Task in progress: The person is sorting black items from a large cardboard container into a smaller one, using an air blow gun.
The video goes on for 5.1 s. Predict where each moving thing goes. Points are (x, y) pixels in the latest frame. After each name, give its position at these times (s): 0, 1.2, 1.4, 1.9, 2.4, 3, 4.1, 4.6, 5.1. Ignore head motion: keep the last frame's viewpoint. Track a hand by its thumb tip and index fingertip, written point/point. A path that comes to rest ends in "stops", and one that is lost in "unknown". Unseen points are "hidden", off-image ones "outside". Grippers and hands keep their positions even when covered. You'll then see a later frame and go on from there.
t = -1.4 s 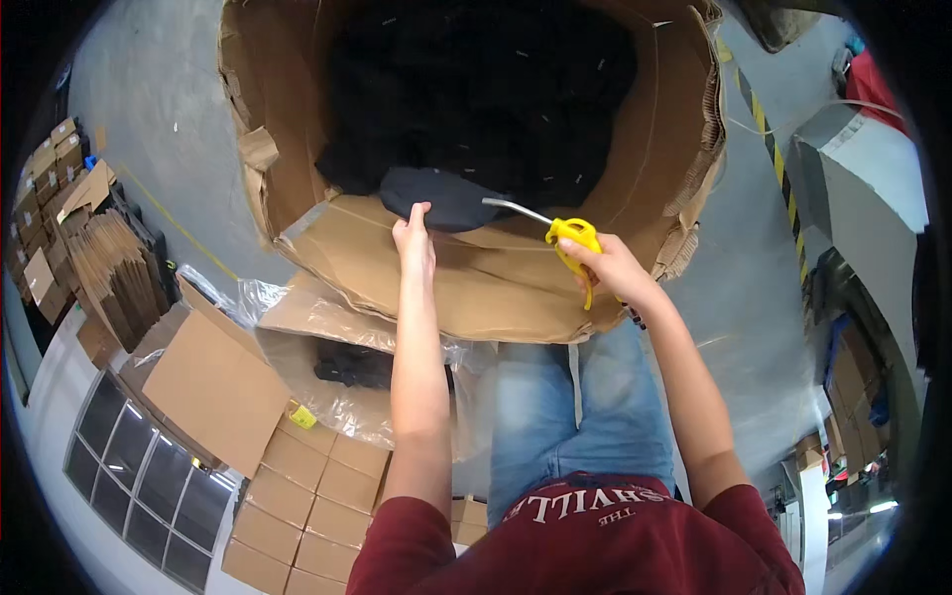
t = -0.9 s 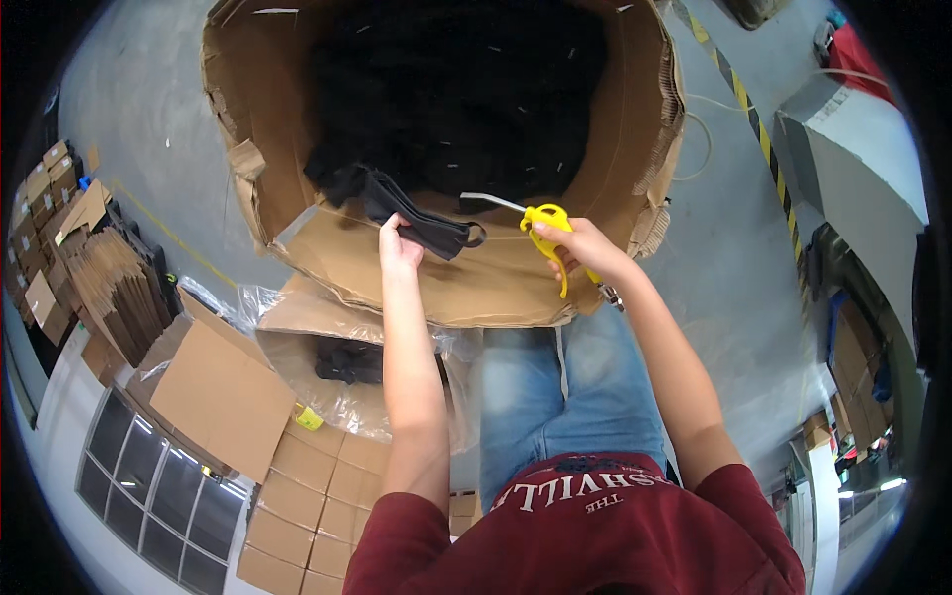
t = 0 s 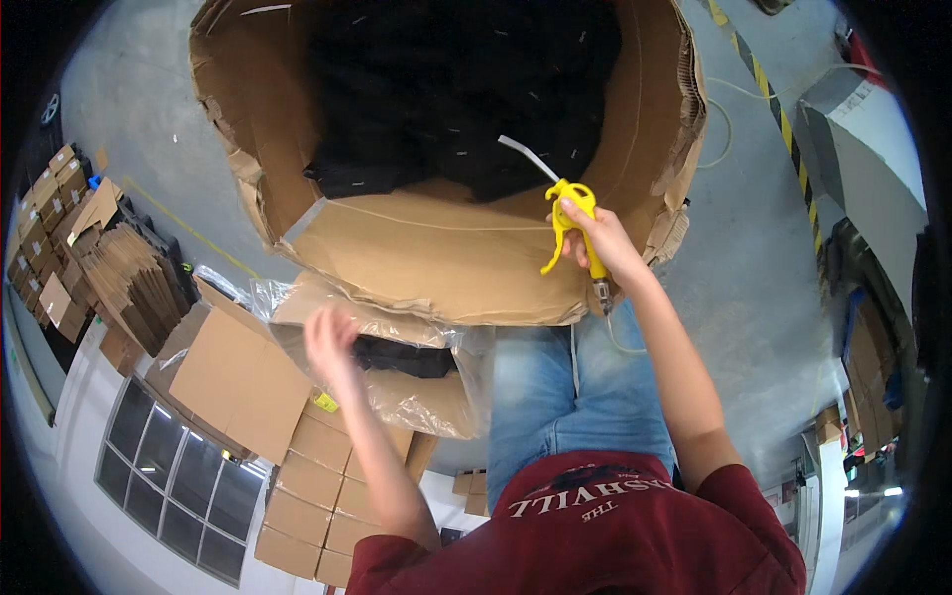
yellow air blow gun: (573, 207) (546, 218) (537, 215) (516, 237) (545, 227) (579, 221) (569, 215) (568, 232) (584, 211)
bunch of black fabric pouches: hidden (444, 115) (417, 167) (423, 182) (321, 371) hidden hidden hidden hidden
bunch of black fabric pouches: hidden hidden hidden hidden (344, 179) (349, 159) (425, 169) (285, 354) hidden
left hand: (328, 313)/(326, 307) (414, 153)/(406, 132) (408, 193)/(399, 173) (389, 172)/(413, 169) (318, 386)/(306, 380) (343, 179)/(326, 137) (407, 185)/(421, 183) (300, 362)/(283, 360) (381, 125)/(349, 166)
right hand: (559, 209)/(554, 235) (536, 218)/(538, 234) (521, 224)/(525, 234) (512, 229)/(519, 243) (537, 227)/(539, 249) (575, 216)/(559, 235) (557, 215)/(564, 232) (556, 236)/(568, 251) (575, 209)/(567, 231)

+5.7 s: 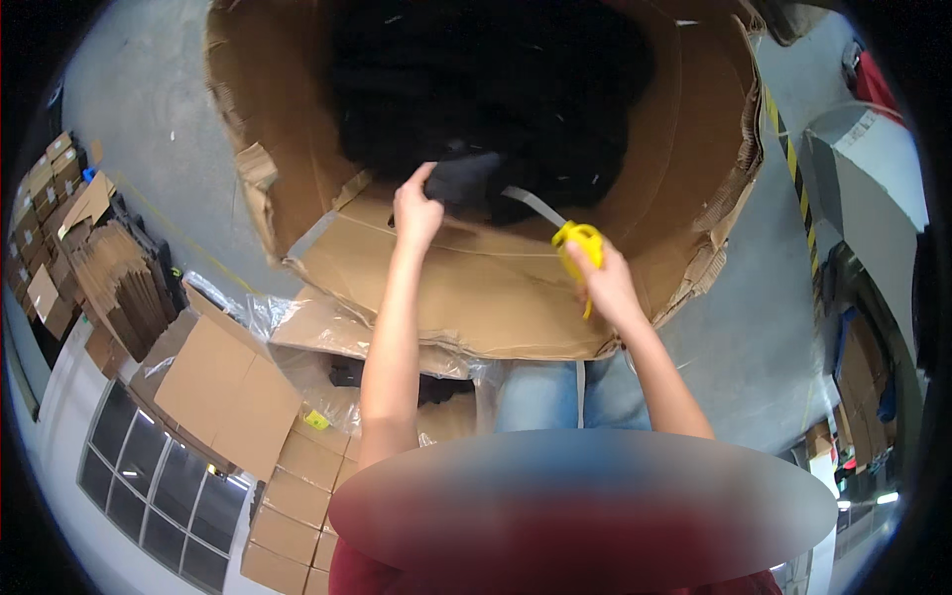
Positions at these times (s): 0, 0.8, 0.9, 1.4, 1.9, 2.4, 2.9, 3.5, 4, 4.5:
yellow air blow gun: (580, 245) (589, 247) (572, 244) (578, 244) (570, 236) (535, 258) (561, 259) (582, 248) (565, 229) (598, 228)
bunch of black fabric pouches: (461, 184) (385, 303) (320, 408) hidden hidden hidden hidden hidden hidden hidden
bunch of black fabric pouches: hidden hidden hidden (420, 151) (428, 207) (391, 220) (375, 351) hidden hidden hidden
left hand: (453, 178)/(436, 174) (370, 301)/(357, 312) (319, 411)/(299, 416) (430, 139)/(384, 151) (427, 195)/(412, 177) (365, 205)/(373, 198) (368, 337)/(388, 332) (476, 194)/(472, 156) (460, 176)/(485, 150) (470, 171)/(477, 153)
right hand: (570, 243)/(574, 240) (570, 247)/(579, 267) (563, 243)/(568, 267) (571, 240)/(565, 264) (556, 235)/(561, 255) (520, 269)/(539, 278) (547, 263)/(558, 270) (571, 249)/(568, 270) (566, 232)/(555, 242) (580, 225)/(574, 231)

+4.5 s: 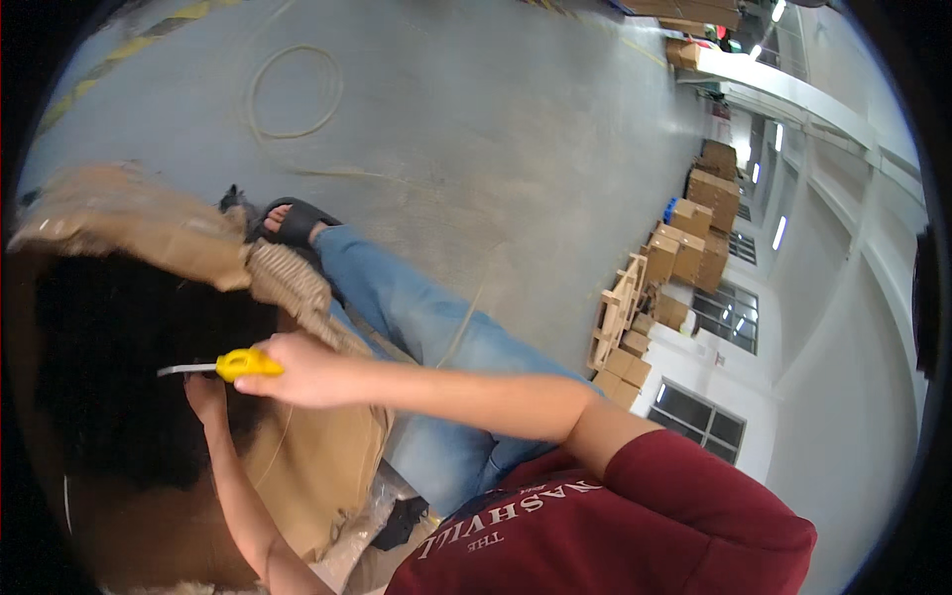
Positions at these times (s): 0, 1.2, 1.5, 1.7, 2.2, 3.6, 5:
yellow air blow gun: (245, 364) outside hidden hidden hidden outside (511, 381)

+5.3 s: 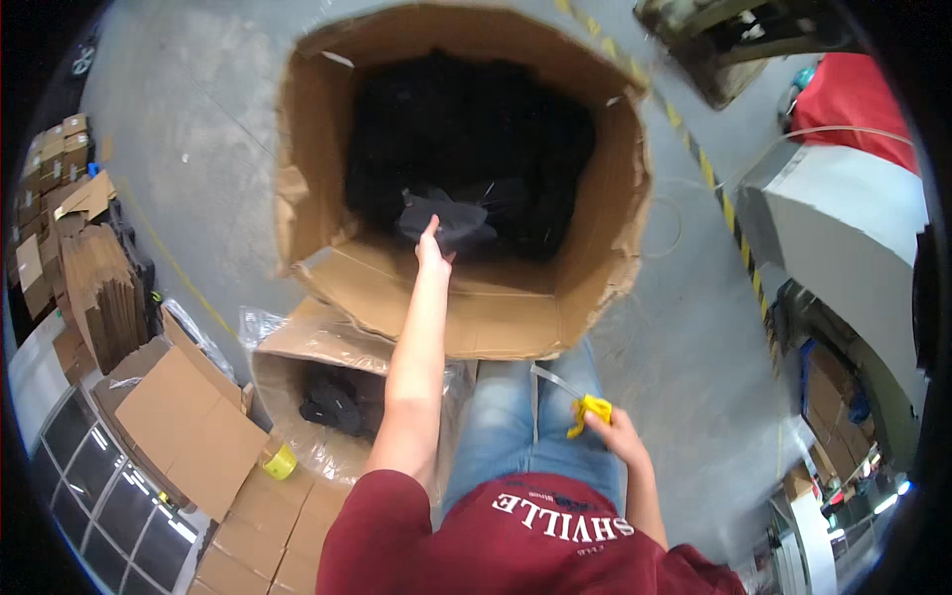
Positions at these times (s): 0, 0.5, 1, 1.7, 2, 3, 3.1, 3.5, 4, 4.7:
yellow air blow gun: (591, 411) (641, 316) (616, 324) (592, 333) (581, 360) (605, 315) (582, 332) (579, 355) (582, 338) (603, 343)
bunch of black fabric pouches: (443, 222) (438, 225) (403, 263) (392, 284) (360, 282) (403, 318) (419, 322) (402, 316) (399, 306) hidden
left hand: (440, 214)/(440, 218) (437, 246)/(392, 216) (397, 292)/(373, 241) (359, 288)/(374, 246) (342, 292)/(363, 263) (374, 323)/(397, 302) (395, 317)/(407, 297) (357, 313)/(384, 294) (363, 300)/(375, 275) (346, 413)/(315, 402)
right hand: (587, 413)/(579, 410) (620, 339)/(622, 340) (604, 343)/(611, 334) (566, 368)/(588, 359) (578, 373)/(591, 370) (570, 348)/(582, 337) (566, 353)/(581, 345) (563, 378)/(588, 363) (551, 374)/(570, 358) (592, 355)/(595, 363)

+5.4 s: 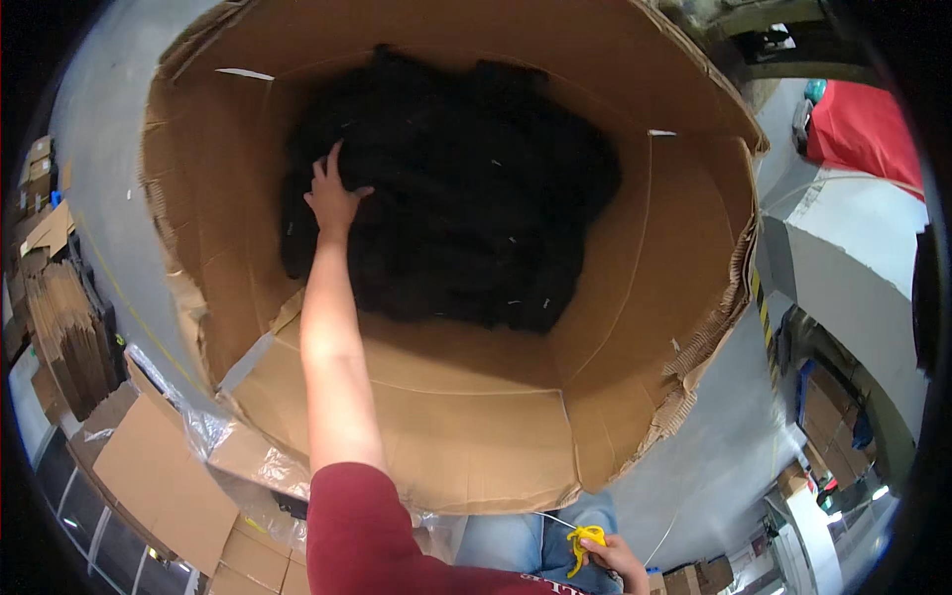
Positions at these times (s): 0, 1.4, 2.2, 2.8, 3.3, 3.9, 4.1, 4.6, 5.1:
yellow air blow gun: (586, 540) (643, 577) (654, 552) (558, 533) (551, 538) (699, 517) (707, 578) outside outside
bunch of black fabric pouches: hidden (344, 443) (331, 556) hidden hidden hidden hidden hidden hidden
bunch of black fabric pouches: hidden hidden hidden hidden (346, 250) (448, 430) (466, 454) (428, 428) (390, 398)
left hand: (369, 190)/(340, 144) (354, 453)/(385, 427) (319, 550)/(302, 547) (381, 322)/(335, 298) (351, 252)/(332, 242) (345, 430)/(322, 408) (335, 477)/(335, 451) (288, 470)/(312, 443) (292, 428)/(308, 399)
right hand: (582, 540)/(578, 552) outside/(647, 550) (633, 584)/(636, 547) (551, 545)/(550, 542) (540, 544)/(543, 544) (674, 544)/(664, 536) outside/(674, 581) outside outside

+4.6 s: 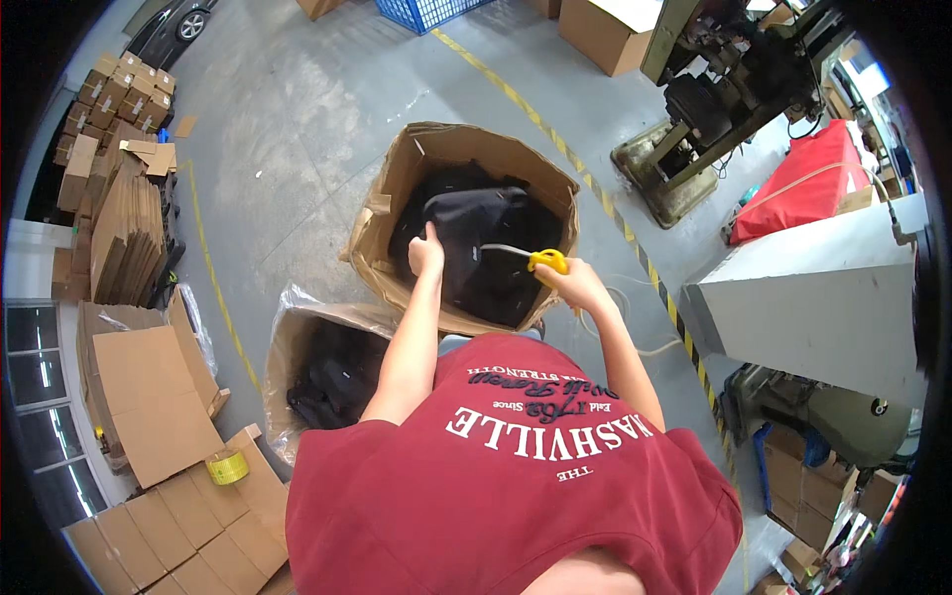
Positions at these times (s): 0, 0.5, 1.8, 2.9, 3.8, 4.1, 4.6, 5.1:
yellow air blow gun: (547, 263) (524, 269) (526, 248) (556, 282) (511, 401) (515, 408) (562, 294) (560, 267)
bunch of black fabric pouches: (470, 231) (455, 242) (396, 246) (343, 387) hidden hidden hidden hidden
bunch of black fabric pouches: hidden hidden hidden hidden (411, 230) (410, 234) (435, 222) (454, 240)
left hand: (432, 221)/(425, 242) (424, 232)/(421, 244) (396, 240)/(401, 239) (319, 366)/(300, 359) (427, 222)/(412, 241) (422, 233)/(418, 238) (429, 232)/(416, 227) (455, 247)/(441, 241)
right hand: (537, 271)/(548, 282) (516, 270)/(525, 282) (514, 250)/(521, 264) (550, 282)/(549, 302) (505, 397)/(506, 413) (511, 404)/(512, 420) (549, 295)/(549, 311) (551, 270)/(558, 289)

